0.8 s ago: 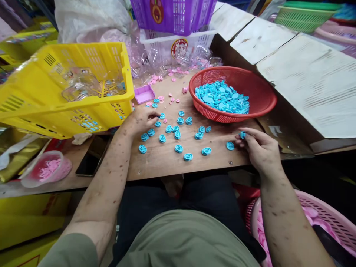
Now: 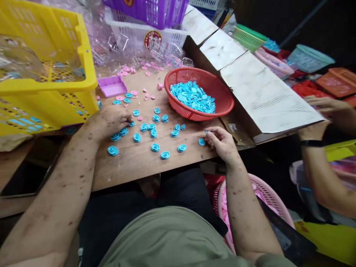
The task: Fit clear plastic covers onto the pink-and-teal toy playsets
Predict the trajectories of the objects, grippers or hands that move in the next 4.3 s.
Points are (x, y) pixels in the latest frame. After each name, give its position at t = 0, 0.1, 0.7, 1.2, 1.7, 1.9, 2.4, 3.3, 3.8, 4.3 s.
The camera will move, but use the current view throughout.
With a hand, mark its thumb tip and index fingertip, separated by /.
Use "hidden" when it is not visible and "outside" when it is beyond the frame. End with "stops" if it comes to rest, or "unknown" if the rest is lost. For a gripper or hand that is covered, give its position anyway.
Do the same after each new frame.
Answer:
bunch of assembled blue toy pieces: (151, 132) (151, 132) (151, 132) (151, 132) (151, 132) (151, 132) (151, 132) (151, 132) (160, 130) (158, 126)
small blue plastic wheel: (207, 133) (205, 136) (202, 140) (201, 142) (203, 140) (202, 139) (203, 139) hidden hidden hidden
left hand: (129, 122)/(131, 124) (130, 122)/(130, 125) (132, 122)/(134, 122) (140, 127)/(143, 125) (145, 131)/(152, 131) (146, 132)/(152, 131) (145, 132)/(152, 132) (142, 118)/(146, 116) (175, 143)/(172, 144) (178, 148)/(175, 143)
right hand: (205, 133)/(205, 132) (204, 136)/(204, 135) (198, 142)/(203, 140) (199, 140)/(201, 139) (194, 144)/(205, 140) (194, 143)/(204, 140) (198, 140)/(202, 137) (183, 129)/(180, 125) (183, 125)/(184, 122) (136, 107)/(136, 109)

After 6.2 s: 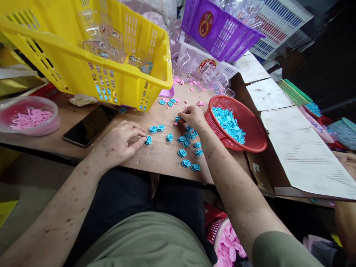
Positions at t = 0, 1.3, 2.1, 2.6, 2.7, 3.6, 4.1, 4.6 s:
bunch of assembled blue toy pieces: (186, 141) (190, 144) (205, 156) (202, 151) (197, 148) (198, 142) (199, 145) (194, 143)
left hand: (146, 139)/(147, 138) (173, 141)/(176, 132) (206, 133)/(202, 135) (190, 116)/(191, 120) (188, 117)/(189, 113) (200, 134)/(195, 131) (200, 134)/(197, 133) (195, 128)/(194, 132)
right hand: (178, 114)/(181, 116) (203, 124)/(193, 123) (178, 161)/(197, 133) (182, 154)/(194, 133) (181, 154)/(195, 133) (170, 151)/(188, 127) (175, 150)/(187, 131) (180, 143)/(187, 130)

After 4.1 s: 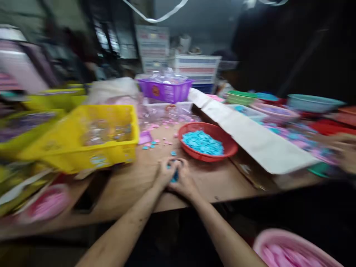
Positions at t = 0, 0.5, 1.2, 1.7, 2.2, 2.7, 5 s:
red plastic colander basket: (207, 142) (207, 142) (207, 142) (207, 142) (200, 129) (190, 115) outside
heap of loose blue plastic discs: (202, 143) (202, 143) (202, 143) (202, 143) (194, 133) (184, 120) (97, 148)
bunch of assembled blue toy pieces: (175, 172) (174, 171) (176, 170) (179, 177) (179, 177) (180, 177) (177, 176)
right hand: (166, 184)/(169, 163) (167, 176)/(169, 162) (180, 157)/(179, 160) (185, 157)/(183, 158) unknown

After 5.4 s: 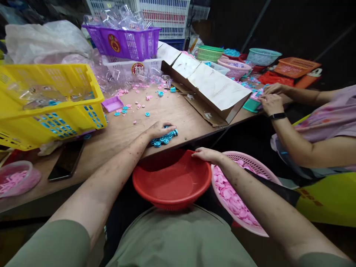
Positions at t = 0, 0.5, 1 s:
red plastic colander basket: (172, 179) (174, 177) (233, 197)
bunch of assembled blue toy pieces: (164, 138) (168, 175) (195, 172)
left hand: (178, 129)/(176, 131) (156, 157)/(158, 159) (171, 182)/(159, 189)
right hand: (188, 158)/(192, 159) (192, 155)/(195, 157) (234, 165)/(236, 165)

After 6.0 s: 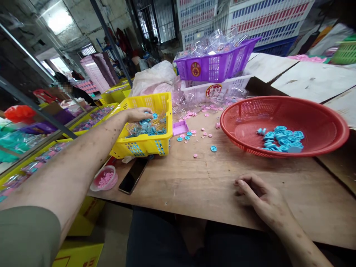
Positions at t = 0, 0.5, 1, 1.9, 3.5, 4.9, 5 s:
left hand: (155, 121)/(151, 119) (158, 127)/(156, 126) (150, 138)/(151, 128) (153, 107)/(147, 110) unknown
right hand: (237, 180)/(237, 185) (235, 179)/(236, 186) (236, 180)/(235, 185) (236, 180)/(236, 187) (235, 179)/(234, 186) (206, 192)/(204, 188) (207, 191)/(205, 190)

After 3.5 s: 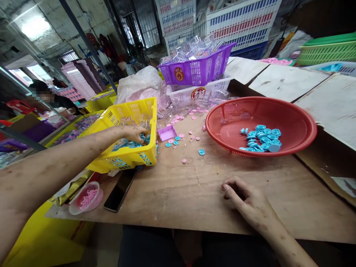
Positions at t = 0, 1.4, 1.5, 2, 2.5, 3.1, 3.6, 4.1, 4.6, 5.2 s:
right hand: (222, 184)/(223, 191) (196, 200)/(194, 196) (197, 199)/(195, 198) (196, 192)/(200, 187) (190, 189)/(195, 188) (186, 189)/(188, 190) (183, 188)/(188, 193) (181, 188)/(187, 194) (182, 193)/(184, 200) (192, 183)/(189, 178)

